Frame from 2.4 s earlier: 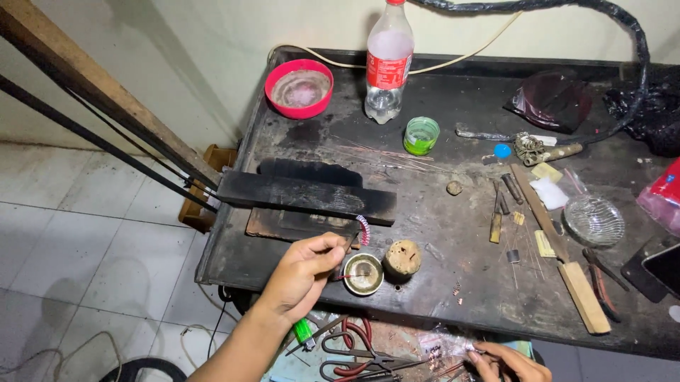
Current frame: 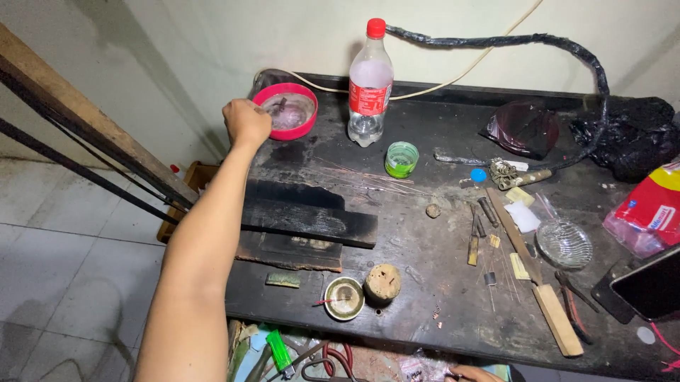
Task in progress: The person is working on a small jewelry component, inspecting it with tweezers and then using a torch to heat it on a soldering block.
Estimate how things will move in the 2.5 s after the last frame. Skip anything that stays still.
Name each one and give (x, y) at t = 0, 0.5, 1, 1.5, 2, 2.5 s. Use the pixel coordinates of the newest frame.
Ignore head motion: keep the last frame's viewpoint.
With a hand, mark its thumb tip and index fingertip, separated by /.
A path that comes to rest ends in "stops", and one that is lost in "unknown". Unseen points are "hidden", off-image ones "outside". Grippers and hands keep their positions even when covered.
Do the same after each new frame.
metal tweezers: (269, 108) hidden hidden hidden hidden (270, 155)
small curved jewelry piece: (283, 104) hidden hidden hidden hidden (294, 141)
left hand: (256, 111)/(260, 113) (251, 104)/(257, 106) (242, 143)/(244, 152) (251, 150)/(248, 151) (242, 146)/(243, 148) (264, 163)/(266, 162)

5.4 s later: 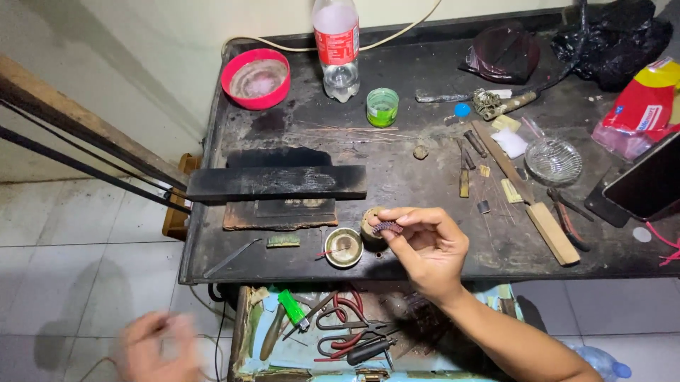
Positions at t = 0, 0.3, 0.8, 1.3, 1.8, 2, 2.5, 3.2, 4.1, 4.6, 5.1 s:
small curved jewelry piece: (388, 227) (399, 227) (380, 229) (377, 237) (406, 229) (385, 237) (379, 250) (405, 227) (380, 244) (382, 248) (418, 208)
left hand: (221, 304)/(208, 297) (376, 254)/(374, 243) (373, 238)/(374, 240) (369, 241)/(371, 244) (368, 246)/(369, 250) (370, 247)/(370, 251) (376, 255)/(378, 258) (394, 264)/(389, 266) (375, 246)/(377, 247) (381, 251)/(382, 251) (390, 259)/(391, 258)
right hand: (385, 234)/(399, 226) (401, 230)/(403, 226) (385, 239)/(388, 229) (381, 246)/(383, 239) (408, 237)/(409, 231) (393, 244)/(388, 239) (381, 249)/(379, 250) (409, 226)/(404, 215) (382, 250)/(388, 243) (388, 247)/(384, 247) (420, 207)/(420, 201)

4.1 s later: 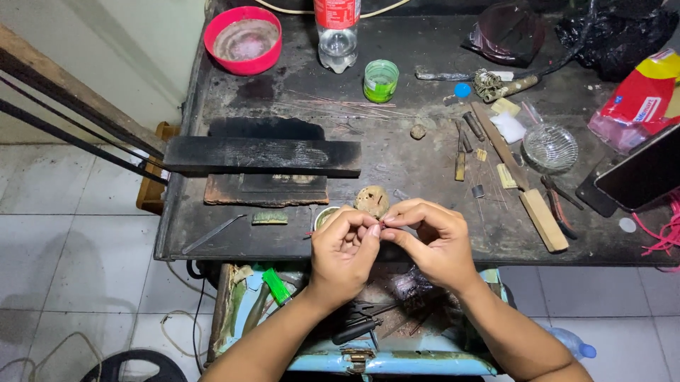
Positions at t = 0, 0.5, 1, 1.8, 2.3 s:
small curved jewelry piece: (381, 224) (383, 229) (423, 188) (381, 224) (369, 208)
left hand: (376, 226)/(378, 228) (380, 231)/(381, 232) (387, 241)/(388, 239) (381, 231)/(374, 213) (354, 216)/(352, 207)
right hand: (382, 230)/(389, 223) (389, 228)/(386, 228) (424, 187)/(426, 181) (392, 225)/(402, 225) (388, 228)/(405, 204)

